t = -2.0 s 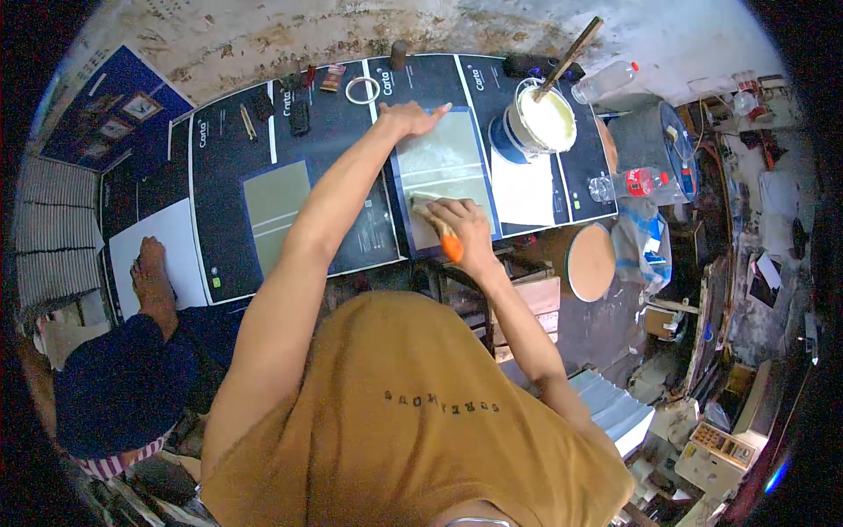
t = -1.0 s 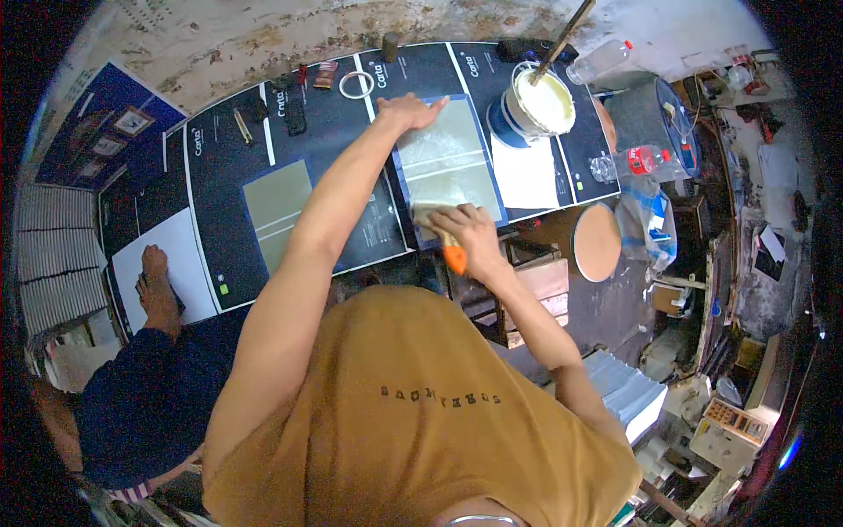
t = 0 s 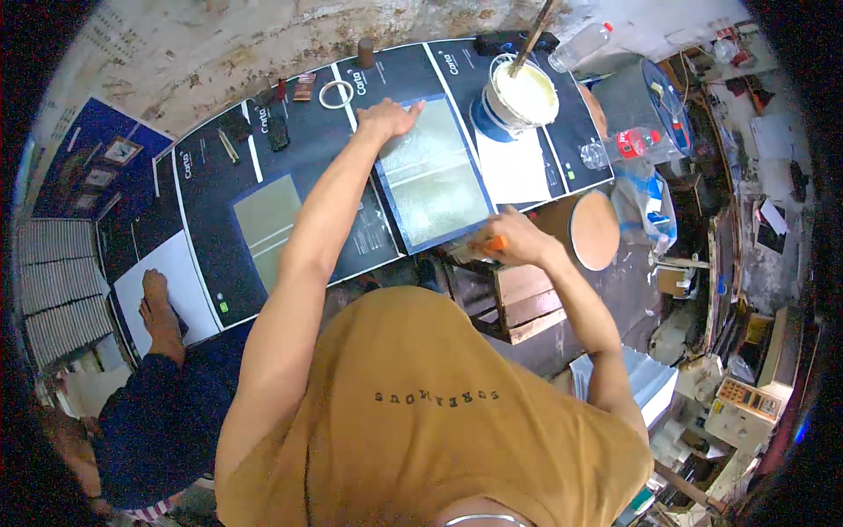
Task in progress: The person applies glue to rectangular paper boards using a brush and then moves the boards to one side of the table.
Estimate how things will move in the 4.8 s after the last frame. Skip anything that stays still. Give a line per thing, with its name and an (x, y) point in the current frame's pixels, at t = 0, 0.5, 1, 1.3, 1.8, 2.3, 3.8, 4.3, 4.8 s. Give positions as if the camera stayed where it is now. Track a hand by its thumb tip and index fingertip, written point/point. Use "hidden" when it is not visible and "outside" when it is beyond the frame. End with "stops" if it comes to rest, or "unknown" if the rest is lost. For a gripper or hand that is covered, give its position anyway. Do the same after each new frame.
wide brush with orange-tipped handle: (479, 246) (515, 225) (555, 185) (451, 135) (457, 135) (469, 124) (409, 141) (455, 121) (479, 115)
left hand: (422, 102)/(395, 107) (416, 101)/(390, 109) (401, 131)/(383, 119) (424, 235)/(398, 199) stops
right hand: (488, 249)/(479, 245) (516, 234)/(502, 232) (547, 191)/(545, 186) (436, 136)/(439, 133) (436, 136)/(443, 135) (464, 137)/(464, 124) (405, 155)/(414, 141) (457, 136)/(467, 119) (473, 128)/(485, 119)

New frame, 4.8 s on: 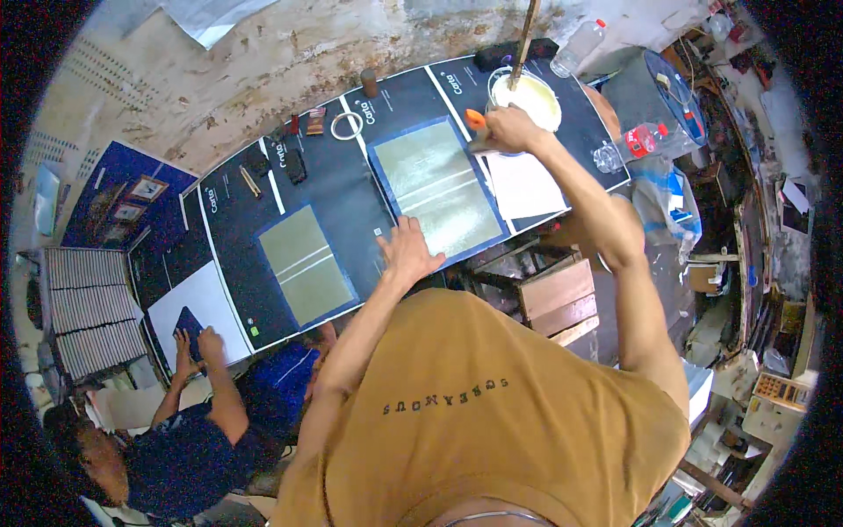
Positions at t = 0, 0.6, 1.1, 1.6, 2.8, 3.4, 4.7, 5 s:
wide brush with orange-tipped handle: (479, 133) (518, 148) (491, 179) (460, 88) (396, 193) (397, 250) (562, 239) (529, 205)
left hand: (440, 257)/(411, 225) (441, 256)/(411, 222) (440, 257)/(410, 228) (440, 257)/(413, 225) (387, 116)/(388, 142) (413, 114)/(393, 128) (416, 260)/(402, 226) (414, 262)/(401, 228)
right hand: (475, 147)/(487, 136) (502, 145)/(511, 149) (485, 185)/(488, 177) (455, 96)/(458, 87) (408, 194)/(387, 188) (409, 254)/(396, 247) (554, 224)/(559, 234) (510, 199)/(521, 209)

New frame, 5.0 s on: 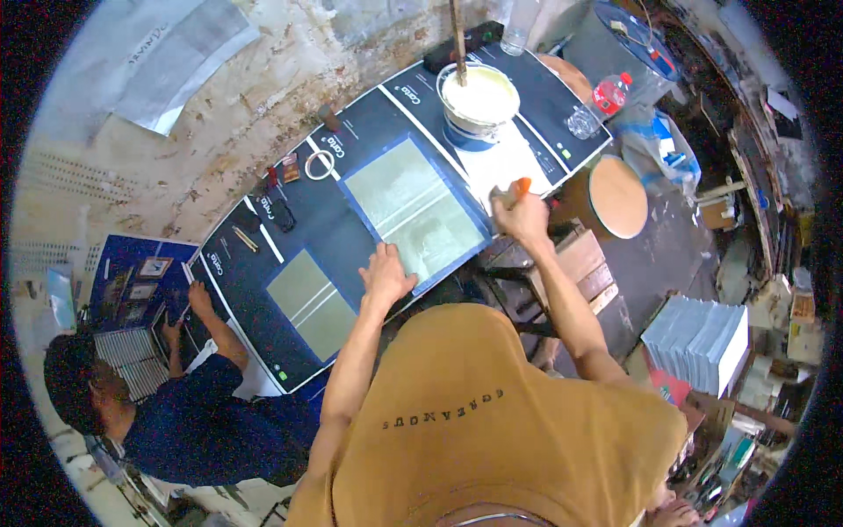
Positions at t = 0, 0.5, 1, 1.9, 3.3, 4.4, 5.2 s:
wide brush with orange-tipped handle: (510, 198) (474, 152) (378, 129) (430, 186) (552, 150) (523, 173) (533, 195)
grey-green board with blue border: (412, 212) (412, 212) (412, 212) (412, 212) (414, 211) (314, 318) (310, 314)
left hand: (412, 279)/(392, 250) (413, 278)/(395, 254) (406, 275)/(394, 256) (405, 276)/(394, 257) (373, 231)/(369, 235) (291, 283)/(280, 281) (409, 217)/(381, 206)
right hand: (489, 197)/(503, 204) (451, 159)/(465, 165) (374, 141)/(374, 133) (440, 191)/(429, 186) (550, 138)/(550, 141) (519, 160)/(519, 165) (532, 184)/(531, 188)

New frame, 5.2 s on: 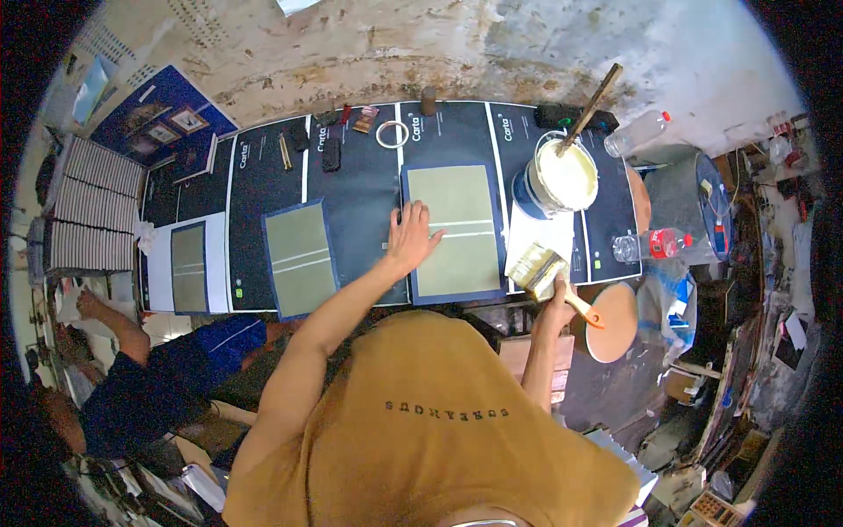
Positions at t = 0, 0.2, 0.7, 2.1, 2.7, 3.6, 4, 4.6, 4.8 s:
wide brush with orange-tipped handle: (556, 285) (554, 280) (553, 279) (527, 203) (508, 205) (504, 210) stops
left hand: (443, 233)/(425, 208) (442, 232)/(420, 206) (433, 228)/(417, 198) (346, 307)/(337, 311) (445, 303)/(431, 250) stops
right hand: (562, 275)/(558, 277) (561, 270)/(556, 276) (556, 270)/(557, 272) (543, 198)/(529, 193) (522, 199)/(510, 199) (518, 201)/(508, 198) (515, 199)/(504, 198) (518, 201)/(506, 202) (511, 204)/(504, 205)

